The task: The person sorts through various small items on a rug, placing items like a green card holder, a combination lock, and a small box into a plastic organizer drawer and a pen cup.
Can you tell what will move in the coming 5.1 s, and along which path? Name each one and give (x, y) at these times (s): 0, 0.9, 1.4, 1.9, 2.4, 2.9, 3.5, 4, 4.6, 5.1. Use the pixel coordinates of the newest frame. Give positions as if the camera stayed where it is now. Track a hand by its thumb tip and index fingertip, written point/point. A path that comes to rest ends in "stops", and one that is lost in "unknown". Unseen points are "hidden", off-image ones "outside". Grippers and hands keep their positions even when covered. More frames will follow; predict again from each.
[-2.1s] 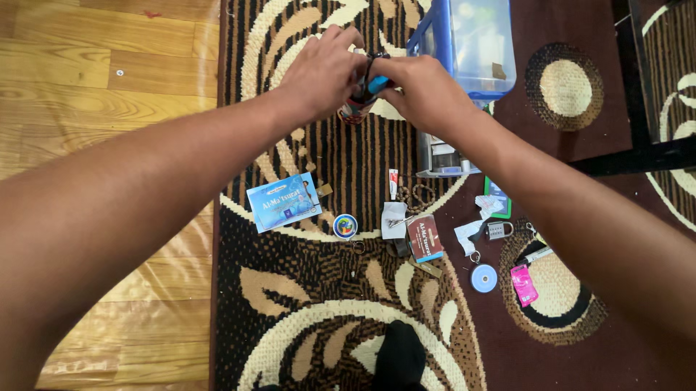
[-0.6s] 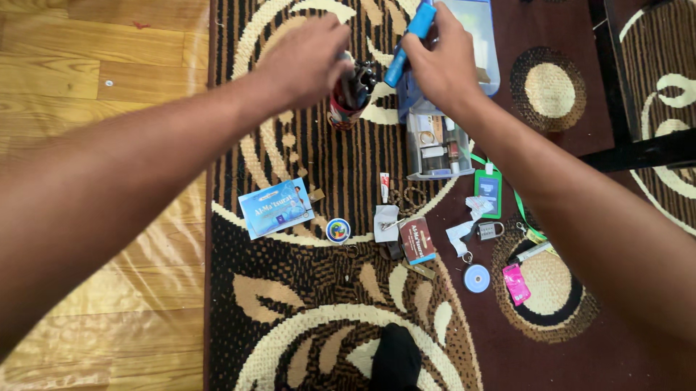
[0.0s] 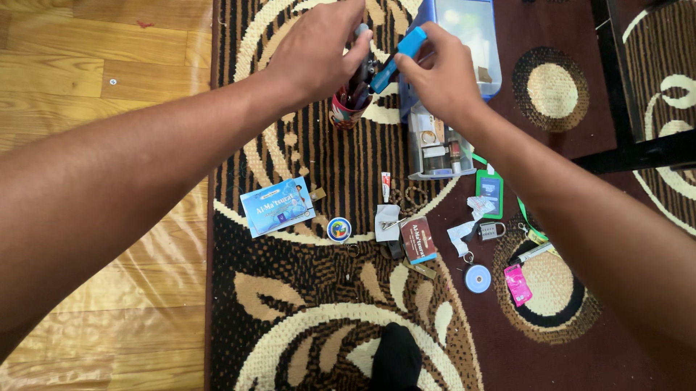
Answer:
blue highlighter: (397, 60) (356, 89) (357, 102) stops
gray marker: (360, 52) (352, 46) (352, 48) (354, 52) (364, 68) (362, 65) (368, 74) (363, 81) stops
left hand: (368, 33)/(352, 29) (357, 29)/(348, 21) (355, 28)/(347, 18) (357, 34)/(345, 25) (368, 58)/(355, 55) (364, 63)/(352, 61) (367, 87)/(357, 73) (332, 104)/(323, 79) (348, 169)/(339, 167) (341, 180)/(333, 177)
right hand: (399, 57)/(410, 55) (363, 90)/(363, 78) (364, 106)/(364, 93) (385, 90)/(386, 76) (392, 88)/(395, 83) (396, 91)/(397, 89) (393, 100)/(394, 96) (418, 127)/(419, 124) (478, 161)/(476, 156) (481, 178)/(483, 176)

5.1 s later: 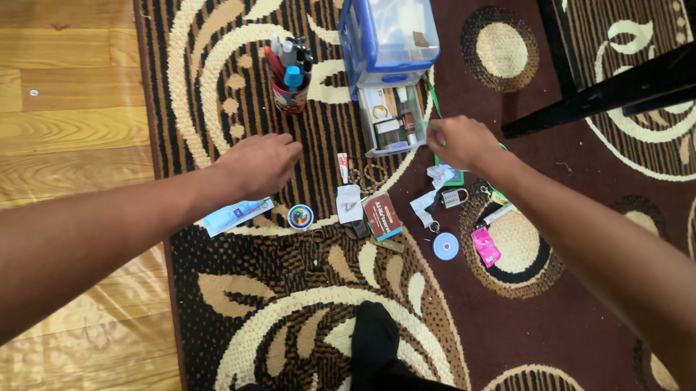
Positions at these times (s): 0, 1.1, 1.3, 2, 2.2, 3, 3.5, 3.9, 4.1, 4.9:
crumpled white paper receipt: (432, 192) (433, 196) (424, 192) (377, 166) (369, 164) (359, 163) (362, 163) (362, 168) (357, 172) (373, 195)
left hand: (292, 163)/(284, 161) (341, 180)/(336, 178) (386, 192)/(372, 188) (362, 182)/(357, 186) (351, 179)/(341, 173) (336, 170)/(336, 165) (318, 146)/(330, 127) (358, 167)/(342, 168) (354, 170)/(344, 167) (369, 188)/(368, 175)
right hand: (433, 143)/(435, 141) (442, 199)/(446, 197) (436, 189)/(439, 187) (392, 154)/(375, 160) (380, 156)/(377, 163) (372, 163)/(362, 160) (371, 167)/(366, 160) (370, 172)/(365, 164) (363, 179)/(361, 174) (377, 162)/(353, 170)

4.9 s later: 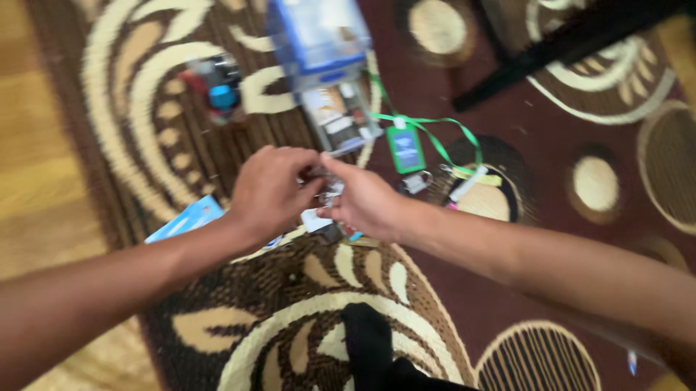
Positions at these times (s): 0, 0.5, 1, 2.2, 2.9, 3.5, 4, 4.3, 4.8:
crumpled white paper receipt: (329, 189) (378, 190) outside hidden hidden hidden hidden hidden hidden
yellow and brown printed keychain strap: (478, 177) (478, 177) (478, 177) (536, 167) (564, 178) (346, 142) (288, 145) (290, 142) (308, 152)
left hand: (322, 183)/(319, 170) (362, 188)/(366, 162) (450, 193)/(455, 183) (325, 162)/(323, 160) (456, 193)/(449, 170) (302, 142)/(317, 143) (255, 145)/(271, 138) (254, 141)/(266, 126) (261, 145)/(271, 137)
right hand: (327, 155)/(306, 166) (386, 176)/(373, 175) outside (502, 193)/(508, 187) (495, 175)/(488, 172) (396, 123)/(394, 130) (348, 131)/(345, 111) (351, 134)/(344, 116) (348, 154)/(353, 142)

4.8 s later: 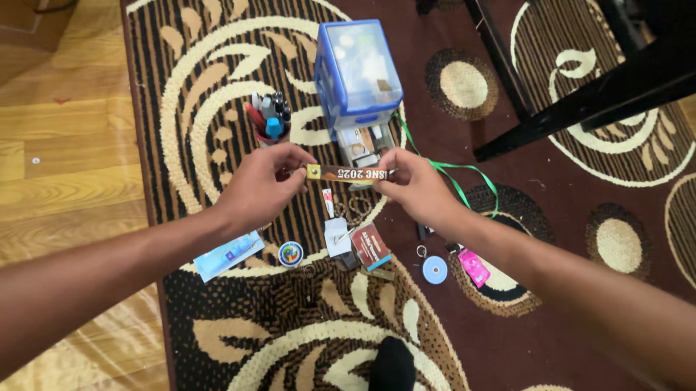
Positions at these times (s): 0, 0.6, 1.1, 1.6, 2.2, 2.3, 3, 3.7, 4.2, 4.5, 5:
yellow and brown printed keychain strap: (348, 173) (374, 168) (348, 159) (316, 147) (324, 173) (312, 184) (335, 191) (326, 197) stops
left hand: (304, 171)/(312, 166) (321, 162)/(324, 159) (301, 160)/(306, 162) (262, 156)/(265, 153) (315, 169)/(319, 164) (319, 171)/(324, 167) (305, 171)/(312, 166) (302, 178)/(302, 172) (297, 173)/(304, 169) (306, 173)/(312, 169) (313, 182)/(314, 174)
right hand: (375, 184)/(380, 173) (398, 186)/(395, 178) (382, 156)/(387, 151) (364, 150)/(365, 143) (339, 193)/(334, 155) (328, 192)/(321, 167) (335, 182)/(328, 189) (344, 181)/(311, 180) (344, 182)/(316, 184) (325, 181)/(323, 192) (333, 172)/(329, 184)

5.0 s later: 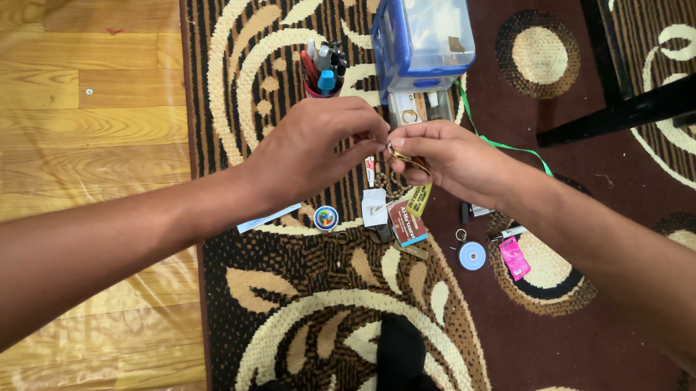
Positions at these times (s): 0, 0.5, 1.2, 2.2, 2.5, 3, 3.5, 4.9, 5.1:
yellow and brown printed keychain strap: (414, 168) (414, 170) (420, 168) (372, 163) (372, 160) (377, 165) (383, 159) (369, 148) (370, 152)
left hand: (378, 150)/(381, 141) (382, 147)/(383, 135) (330, 99)/(335, 99) (322, 140)/(324, 137) (320, 145)/(325, 140) (378, 189)/(378, 170) (385, 161)/(378, 163) (329, 136)/(331, 148) (329, 143)/(328, 153)
right hand: (396, 141)/(390, 154) (397, 143)/(393, 156) (401, 140)/(390, 156) (404, 174)/(392, 175) (410, 166)/(398, 162) (389, 166)/(381, 147) (392, 141)/(392, 117) (417, 157)/(413, 164) (416, 161)/(411, 166)

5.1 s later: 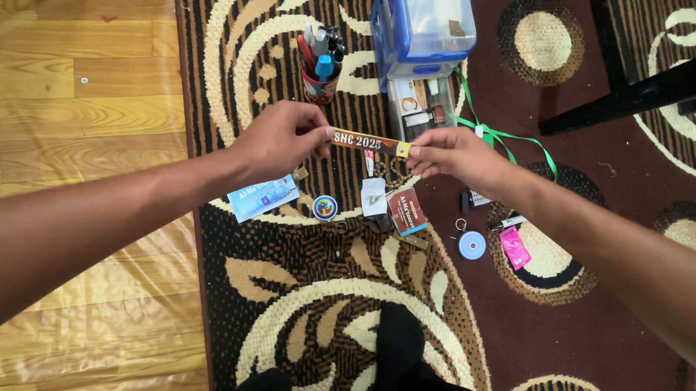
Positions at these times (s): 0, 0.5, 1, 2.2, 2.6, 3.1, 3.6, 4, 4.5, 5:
yellow and brown printed keychain strap: (369, 142) (362, 153) (353, 162) (438, 100) (424, 93) stops
silver combination padlock: (481, 198) (481, 198) (481, 198) (481, 198) (481, 198) (481, 198) (481, 198) (481, 194) (481, 189) (426, 184)
left hand: (327, 133)/(326, 144) (340, 155)/(324, 154) (361, 172)/(345, 164) (331, 196)/(326, 176) (315, 198)/(312, 184) (341, 194)/(336, 182) (344, 184)/(339, 166) (315, 208)/(323, 177) (311, 208)/(324, 181) (388, 182)/(379, 175)
right hand: (416, 151)/(411, 157) (399, 159)/(387, 159) (378, 165)/(364, 163) (443, 105)/(444, 109) (432, 101)/(438, 95) (453, 107)/(455, 103) (496, 174)/(500, 170) (486, 212)/(480, 185) (488, 189)/(482, 187) (431, 177)/(417, 181)

